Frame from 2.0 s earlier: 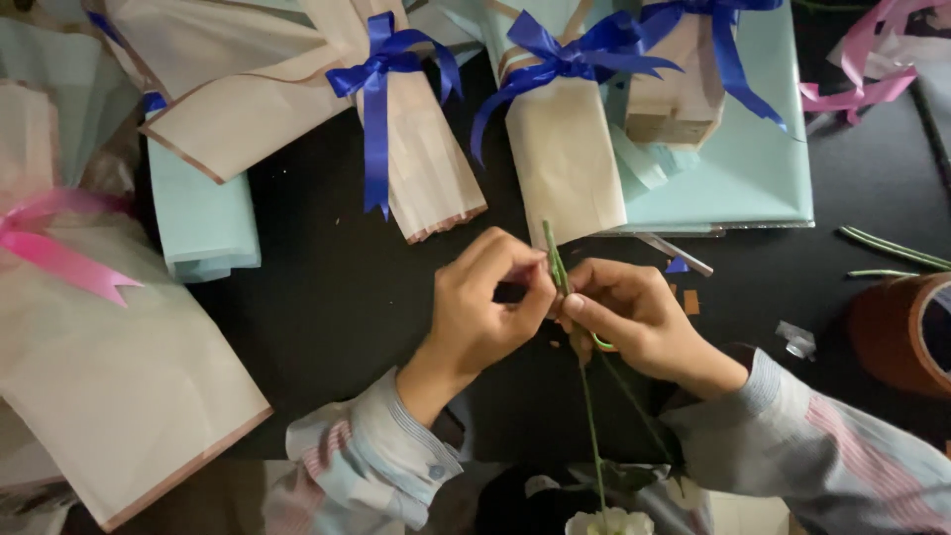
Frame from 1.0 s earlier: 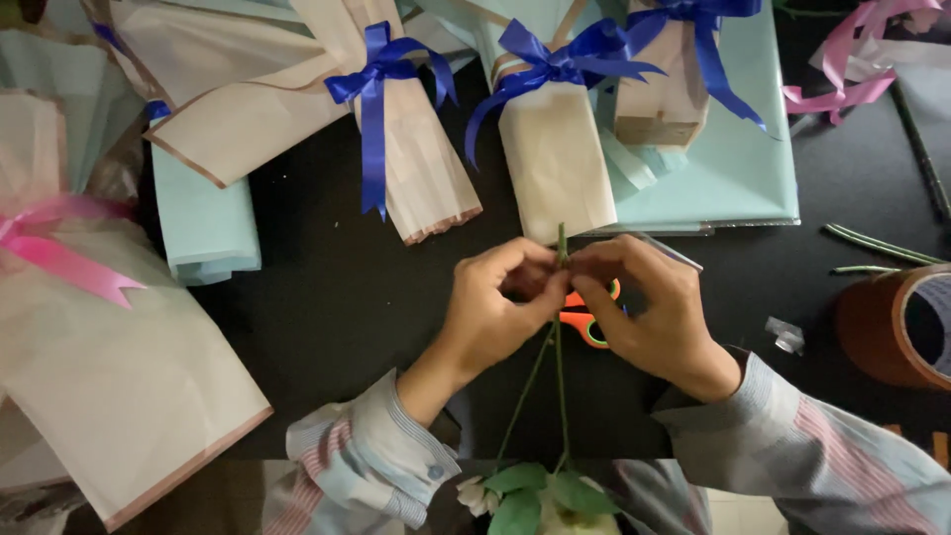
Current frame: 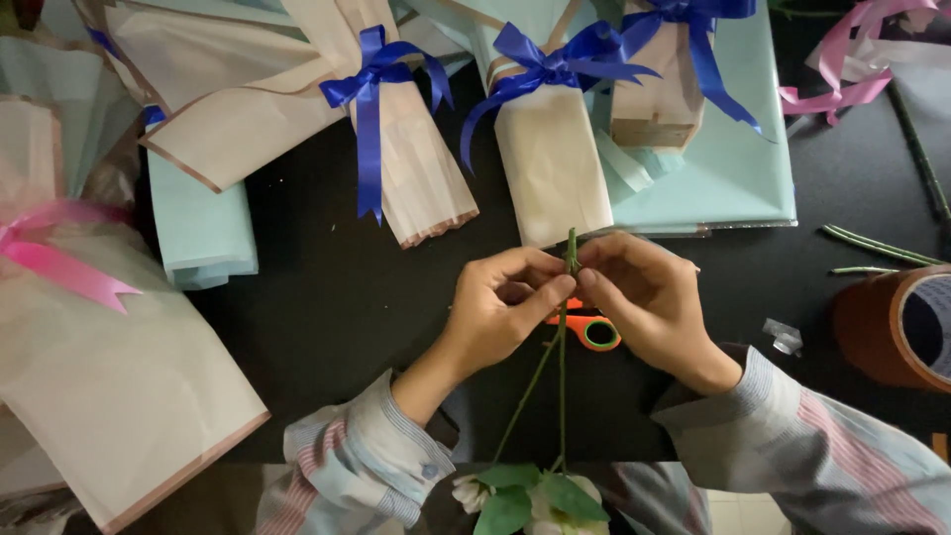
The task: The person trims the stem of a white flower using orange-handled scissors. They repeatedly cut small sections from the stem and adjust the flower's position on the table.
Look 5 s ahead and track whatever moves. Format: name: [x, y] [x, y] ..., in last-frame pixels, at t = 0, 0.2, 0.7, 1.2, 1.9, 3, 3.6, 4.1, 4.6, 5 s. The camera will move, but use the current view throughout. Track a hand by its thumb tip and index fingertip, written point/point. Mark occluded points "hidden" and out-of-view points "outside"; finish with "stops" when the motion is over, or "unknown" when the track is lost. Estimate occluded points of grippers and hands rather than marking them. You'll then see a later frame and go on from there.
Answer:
left hand: [570, 281]/[568, 267] [582, 286]/[575, 273] [589, 292]/[583, 251] [576, 287]/[574, 244] [569, 287]/[570, 246] [575, 296]/[579, 255] [579, 295]/[577, 250] [584, 303]/[581, 257] stops
right hand: [577, 271]/[572, 266] [582, 271]/[580, 264] [592, 279]/[586, 270] [584, 281]/[581, 263] [577, 283]/[577, 265] [574, 290]/[577, 278] [583, 266]/[586, 261] [586, 267]/[586, 272] [583, 269]/[583, 272] [589, 270]/[594, 281]

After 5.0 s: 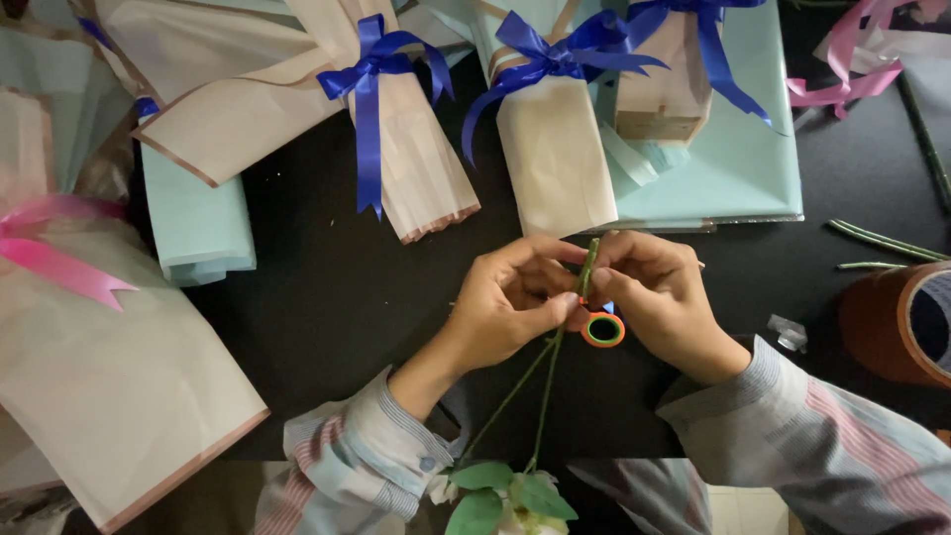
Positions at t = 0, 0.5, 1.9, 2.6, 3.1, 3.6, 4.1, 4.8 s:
left hand: [581, 302]/[588, 258] [576, 296]/[582, 257] [576, 284]/[566, 269] [571, 282]/[569, 265] [578, 291]/[576, 270] [577, 301]/[570, 278] [580, 295]/[570, 279] [591, 295]/[574, 261]
right hand: [591, 270]/[596, 281] [594, 268]/[595, 273] [578, 269]/[583, 274] [589, 264]/[585, 267] [588, 278]/[588, 275] [577, 288]/[587, 281] [571, 282]/[583, 280] [586, 270]/[580, 277]

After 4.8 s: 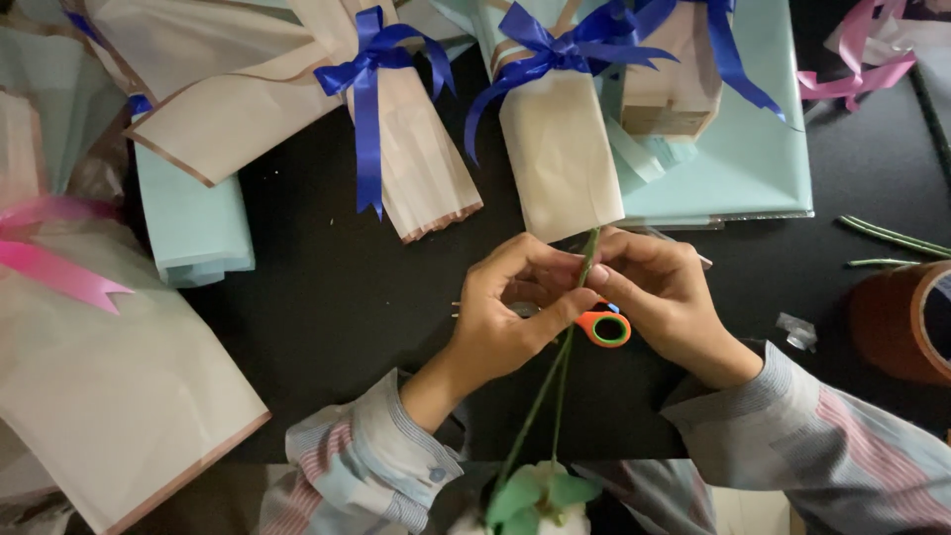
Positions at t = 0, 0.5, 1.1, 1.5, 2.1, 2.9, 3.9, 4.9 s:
left hand: [596, 294]/[579, 260] [593, 289]/[579, 257] [579, 274]/[574, 247] [578, 282]/[573, 257] [584, 279]/[576, 258] [590, 281]/[587, 262] [584, 285]/[580, 263] [604, 312]/[596, 291]
right hand: [591, 269]/[585, 275] [578, 268]/[579, 267] [595, 258]/[596, 258] [575, 271]/[586, 255] [585, 265]/[582, 255] [591, 263]/[593, 253] [577, 281]/[597, 262] [609, 271]/[605, 282]

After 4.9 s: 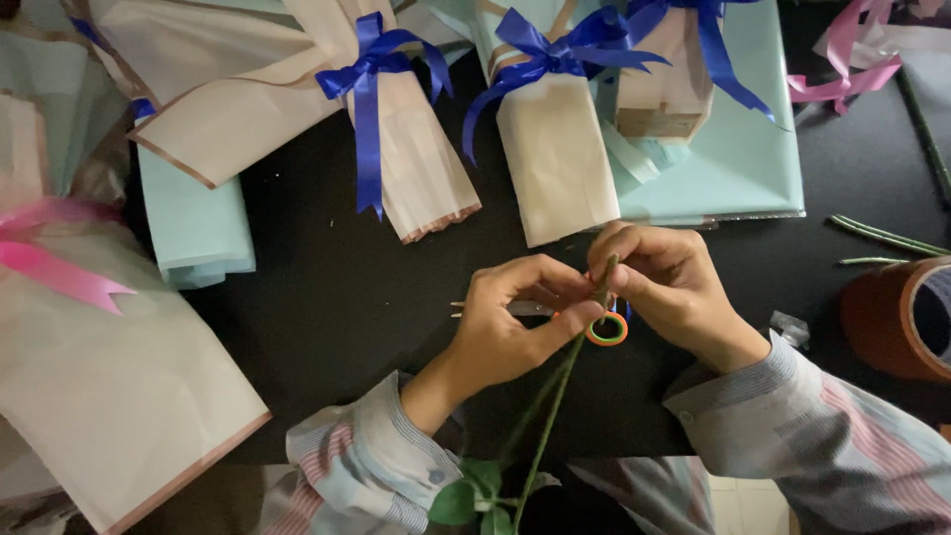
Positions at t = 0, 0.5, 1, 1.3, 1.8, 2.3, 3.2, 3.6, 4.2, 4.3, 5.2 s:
left hand: [601, 310]/[593, 289] [589, 295]/[582, 293] [593, 309]/[585, 291] [590, 309]/[580, 287] [595, 313]/[587, 306] [598, 305]/[586, 287] [581, 287]/[580, 288] [582, 286]/[581, 287] [579, 282]/[582, 286] [575, 271]/[575, 274] [578, 282]/[570, 287]
right hand: [606, 270]/[602, 281] [592, 275]/[590, 285] [597, 267]/[591, 271] [596, 268]/[590, 272] [595, 271]/[593, 275] [601, 267]/[597, 270] [592, 272]/[586, 273] [591, 269]/[584, 274] [593, 263]/[588, 269] [593, 256]/[587, 267] [584, 266]/[580, 277]

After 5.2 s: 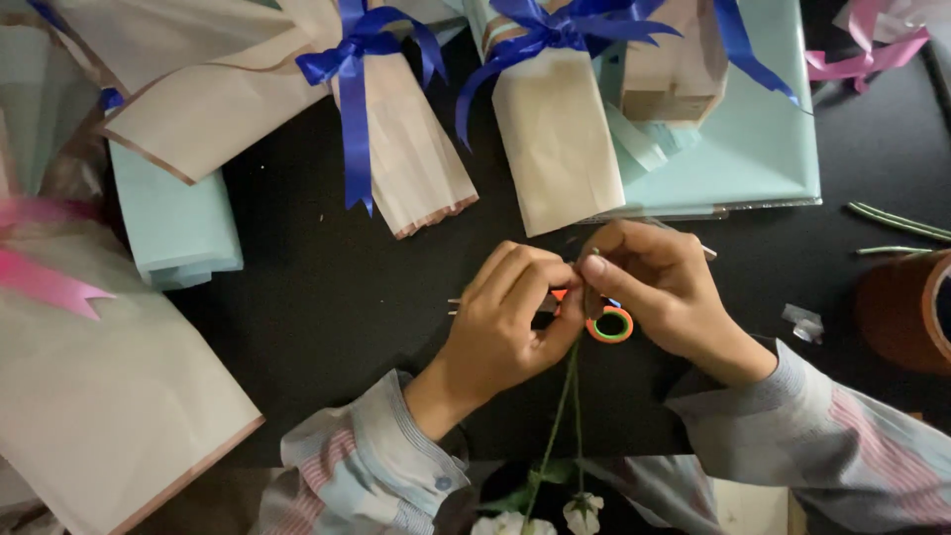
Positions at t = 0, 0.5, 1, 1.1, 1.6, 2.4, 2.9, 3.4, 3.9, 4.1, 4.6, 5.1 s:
white flower sprig with green stems: [565, 401] [572, 401] [572, 399] [566, 389] [555, 386] [588, 381] [604, 386] [618, 387] stops
left hand: [580, 279]/[572, 285] [573, 282]/[574, 289] [573, 278]/[576, 285] [566, 272]/[564, 277] [549, 267]/[548, 264] [564, 262]/[554, 244] [545, 256]/[537, 262] [558, 268]/[551, 275] [566, 273]/[557, 279] [560, 267]/[551, 274] [553, 273]/[545, 275] [551, 277]/[540, 284]
right hand: [586, 260]/[583, 271] [575, 261]/[571, 273] [579, 266]/[575, 269] [563, 302]/[570, 285] [549, 319]/[547, 294] [563, 297]/[562, 290] [560, 297]/[556, 293] [573, 294]/[567, 307] [580, 290]/[571, 307] [579, 290]/[567, 313] [575, 292]/[564, 314] [576, 296]/[566, 321]

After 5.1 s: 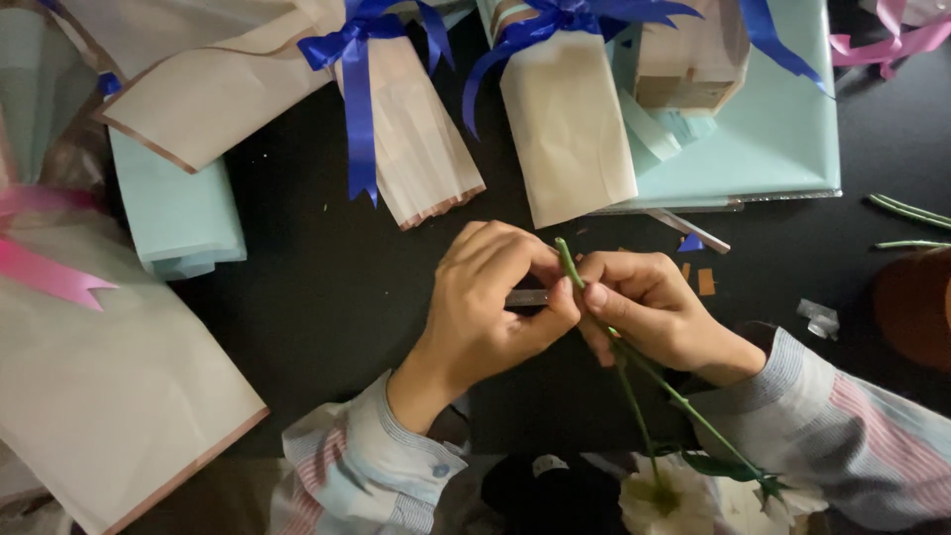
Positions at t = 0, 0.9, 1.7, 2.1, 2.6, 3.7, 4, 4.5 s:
white flower sprig with green stems: [630, 389] [638, 389] [639, 410] [645, 408] [594, 387] [574, 399] [565, 392] [523, 466]
orange-handled scissors: [532, 297] [532, 297] [532, 297] [532, 297] [532, 297] [532, 297] [532, 297] [582, 310]
left hand: [565, 274]/[553, 281] [576, 274]/[569, 279] [578, 347]/[582, 337] [592, 353]/[589, 342] [573, 309]/[605, 254] [616, 319]/[597, 319] [600, 292]/[589, 304] [547, 368]/[550, 378]
right hand: [589, 293]/[578, 318] [602, 294]/[591, 316] [603, 359]/[594, 374] [614, 368]/[605, 378] [593, 347]/[576, 356] [611, 283]/[592, 277] [597, 273]/[593, 265] [637, 330]/[600, 296]

